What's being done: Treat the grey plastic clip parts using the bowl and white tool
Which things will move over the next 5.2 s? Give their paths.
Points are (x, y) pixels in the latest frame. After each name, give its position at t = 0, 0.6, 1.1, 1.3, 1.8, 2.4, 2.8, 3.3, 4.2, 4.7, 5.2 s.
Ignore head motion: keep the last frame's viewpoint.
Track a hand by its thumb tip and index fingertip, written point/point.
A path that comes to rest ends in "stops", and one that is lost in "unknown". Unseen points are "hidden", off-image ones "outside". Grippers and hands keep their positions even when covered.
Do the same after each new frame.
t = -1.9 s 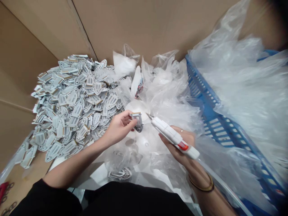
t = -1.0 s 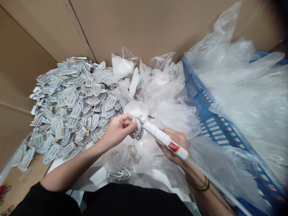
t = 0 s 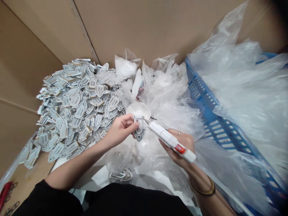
white glue gun with red label: (170, 140) (172, 138) (175, 137) (176, 137) (176, 136) (176, 135) (176, 134) (178, 133) (197, 129) (193, 130) (191, 130)
grey arched plastic clip: (139, 127) (111, 100) hidden hidden hidden hidden hidden hidden hidden hidden hidden
grey arched plastic clip: hidden hidden hidden hidden hidden hidden hidden hidden (125, 148) (127, 148) (136, 144)
clear plastic bag: (122, 158) (122, 158) (122, 158) (126, 160) (136, 151) (140, 156) (140, 155) (138, 146) (165, 85) (159, 85) (159, 85)
left hand: (143, 126)/(139, 127) (114, 98)/(112, 102) (118, 132)/(119, 126) (116, 159)/(122, 155) (124, 152)/(126, 154) (127, 155)/(131, 154) (133, 152)/(130, 152) (130, 140)/(123, 147) (147, 78)/(146, 78) (125, 143)/(128, 140) (139, 118)/(140, 117)
right hand: (162, 138)/(173, 151) (163, 135)/(170, 147) (165, 136)/(172, 146) (164, 136)/(172, 147) (164, 135)/(173, 147) (165, 135)/(172, 146) (165, 134)/(172, 146) (165, 133)/(169, 142) (178, 125)/(177, 133) (175, 126)/(173, 133) (174, 127)/(172, 133)

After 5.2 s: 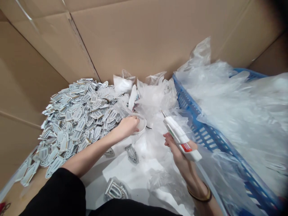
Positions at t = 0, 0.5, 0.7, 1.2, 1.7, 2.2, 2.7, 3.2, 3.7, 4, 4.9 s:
white glue gun with red label: (181, 137) (181, 137) (180, 137) (178, 137) (177, 138) (175, 138) (167, 143) (158, 147) (158, 149) (158, 149) (169, 143)
grey arched plastic clip: (132, 154) (132, 154) (132, 154) (132, 154) (133, 156) (134, 137) (131, 128) (134, 131) (134, 132) (134, 132) (138, 134)
left hand: (137, 129)/(137, 128) (133, 124)/(137, 121) (133, 124)/(134, 125) (131, 150)/(132, 150) (131, 158)/(135, 149) (136, 137)/(137, 137) (138, 129)/(132, 131) (139, 132)/(137, 135) (140, 132)/(138, 134) (140, 132)/(138, 135) (140, 139)/(138, 139)
right hand: (166, 135)/(166, 141) (166, 135)/(165, 142) (165, 135)/(165, 142) (164, 135)/(164, 142) (163, 134)/(164, 142) (161, 137)/(163, 146) (156, 142)/(161, 152) (152, 148)/(157, 156) (153, 147)/(161, 158) (153, 148)/(162, 159) (158, 141)/(162, 151)

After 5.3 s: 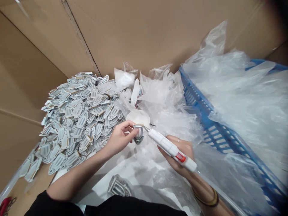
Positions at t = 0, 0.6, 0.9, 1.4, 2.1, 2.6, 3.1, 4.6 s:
white glue gun with red label: (170, 148) (166, 150) (166, 150) (169, 147) (171, 143) (171, 143) (172, 142) (186, 136)
grey arched plastic clip: (139, 133) (140, 136) (140, 136) (140, 137) (102, 100) hidden hidden hidden
grey arched plastic clip: (119, 187) (119, 187) (119, 187) (119, 187) (119, 187) (124, 187) (130, 153) (130, 162)
clear plastic bag: hidden hidden hidden hidden hidden (134, 181) (142, 155) (155, 99)
left hand: (141, 130)/(137, 131) (142, 132)/(138, 132) (142, 133)/(138, 132) (144, 134)/(138, 133) (103, 102)/(102, 106) (120, 191)/(131, 179) (129, 156)/(132, 148) (139, 97)/(141, 94)
right hand: (161, 146)/(169, 157) (160, 149)/(170, 159) (160, 148)/(169, 159) (161, 145)/(168, 156) (162, 141)/(167, 152) (162, 142)/(167, 152) (162, 140)/(166, 148) (170, 134)/(171, 143)

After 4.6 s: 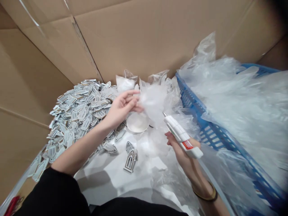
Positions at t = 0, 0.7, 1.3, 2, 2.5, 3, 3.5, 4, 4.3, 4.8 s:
white glue gun with red label: (182, 135) (179, 137) (184, 141) (183, 136) (182, 137) stops
grey arched plastic clip: (130, 161) (130, 161) (130, 161) (136, 161) (141, 168) stops

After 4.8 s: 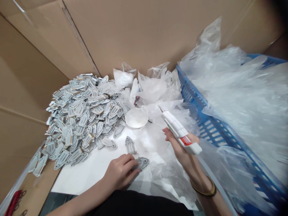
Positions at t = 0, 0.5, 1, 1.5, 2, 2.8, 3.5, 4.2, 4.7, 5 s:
white glue gun with red label: (180, 131) (179, 131) (179, 132) (178, 132) (184, 131) (184, 133) (168, 140) (164, 140) (162, 141) (162, 142)
grey arched plastic clip: (140, 163) (140, 163) (140, 163) (140, 163) (140, 163) (140, 165) (138, 121) stops
left hand: (137, 167)/(138, 165) (130, 146)/(130, 142) (130, 143)/(132, 144) (134, 136)/(136, 133) (143, 93)/(151, 93) (135, 164)/(135, 163) (144, 126)/(141, 127) (139, 125)/(138, 126) (142, 125)/(136, 128) (142, 125)/(136, 129)
right hand: (166, 130)/(166, 137) (165, 130)/(166, 137) (165, 130)/(166, 137) (165, 130)/(166, 138) (169, 129)/(169, 137) (169, 131)/(167, 133) (157, 138)/(162, 147) (156, 138)/(160, 146) (157, 140)/(157, 144) (158, 141)/(161, 148)

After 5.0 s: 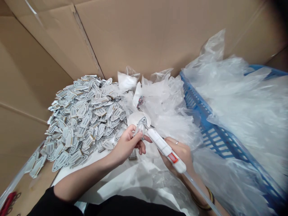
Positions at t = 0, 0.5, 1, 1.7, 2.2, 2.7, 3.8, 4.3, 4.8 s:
white glue gun with red label: (165, 149) (166, 149) (166, 149) (172, 150) (174, 149) (167, 149) (168, 150) (178, 147) (175, 149)
grey arched plastic clip: (141, 127) (142, 127) (142, 127) (142, 127) (139, 129) (142, 135) (142, 135) (139, 136) (122, 159)
left hand: (147, 131)/(139, 134) (147, 131)/(140, 135) (146, 132)/(141, 133) (145, 133)/(137, 131) (142, 125)/(139, 125) (145, 128)/(143, 129) (145, 129)/(142, 132) (140, 132)/(137, 137) (122, 156)/(120, 159)
right hand: (161, 147)/(163, 154) (161, 147)/(166, 157) (161, 147)/(163, 154) (163, 147)/(166, 155) (162, 147)/(168, 155) (160, 147)/(164, 156) (165, 149)/(171, 159) (163, 144)/(165, 152) (163, 146)/(167, 156)

